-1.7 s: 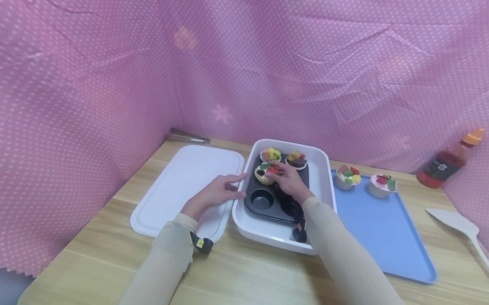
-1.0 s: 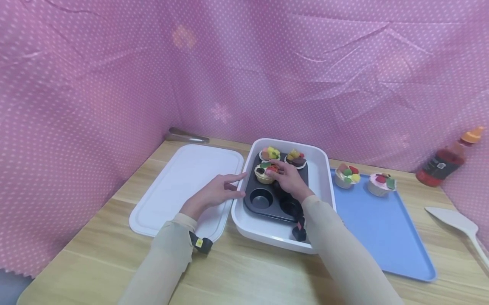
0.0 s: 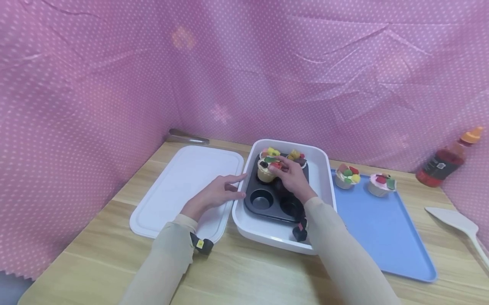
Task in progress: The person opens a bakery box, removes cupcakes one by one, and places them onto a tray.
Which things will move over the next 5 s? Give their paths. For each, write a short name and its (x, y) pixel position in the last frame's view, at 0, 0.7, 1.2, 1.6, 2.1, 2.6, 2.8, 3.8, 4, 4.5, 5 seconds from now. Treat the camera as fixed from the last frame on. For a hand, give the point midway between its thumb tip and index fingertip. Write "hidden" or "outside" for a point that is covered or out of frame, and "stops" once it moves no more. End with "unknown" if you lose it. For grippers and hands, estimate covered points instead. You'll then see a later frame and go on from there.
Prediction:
cream cupcake with blueberries and strawberry: (269, 169) (278, 163) (282, 163) (283, 162) (286, 157) (309, 156) (318, 159) (360, 183) (358, 187) (355, 197) (353, 203)
right hand: (268, 162) (277, 156) (282, 156) (283, 155) (288, 150) (311, 148) (321, 151) (361, 176) (358, 179) (353, 188) (352, 194)

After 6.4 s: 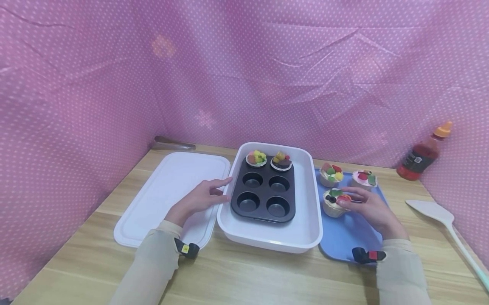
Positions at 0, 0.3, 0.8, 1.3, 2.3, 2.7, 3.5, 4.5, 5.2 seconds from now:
right hand: (336, 195) (335, 196) (336, 195) (345, 192) (320, 163) (286, 151) (278, 145) (278, 151) (278, 154)

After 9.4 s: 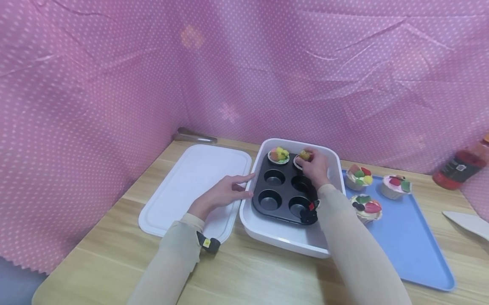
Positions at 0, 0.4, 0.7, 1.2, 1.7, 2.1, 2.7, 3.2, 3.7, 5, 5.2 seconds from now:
chocolate cupcake with fruit chunks: (304, 159) (304, 160) (304, 160) (304, 160) (304, 160) (306, 157) (300, 154) (312, 165) (348, 182) (412, 215) (411, 215)
right hand: (298, 154) (297, 153) (298, 154) (297, 154) (296, 156) (299, 150) (292, 144) (302, 155) (340, 170) (399, 200) (395, 203)

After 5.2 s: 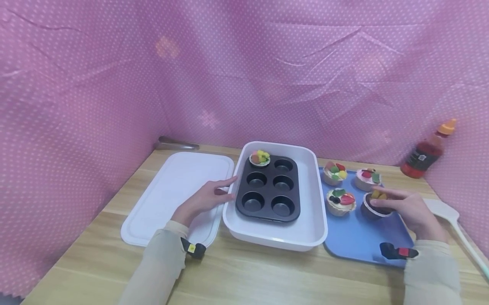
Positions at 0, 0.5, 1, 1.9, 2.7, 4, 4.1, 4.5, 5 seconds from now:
right hand: (365, 194) (365, 195) (379, 182) (303, 134) (259, 141) (256, 155) stops

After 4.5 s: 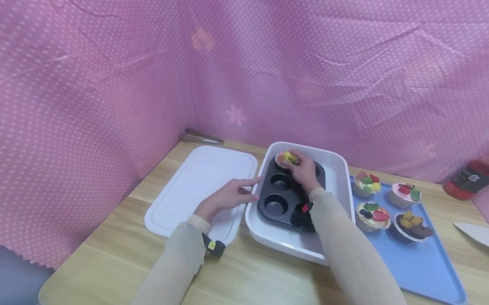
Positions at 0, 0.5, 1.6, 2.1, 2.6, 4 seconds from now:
cupcake with yellow, orange and green fruit: (287, 159) (290, 158) (290, 152) (304, 152) (345, 179) (387, 254)
right hand: (283, 156) (285, 154) (285, 145) (302, 147) (345, 170) (385, 247)

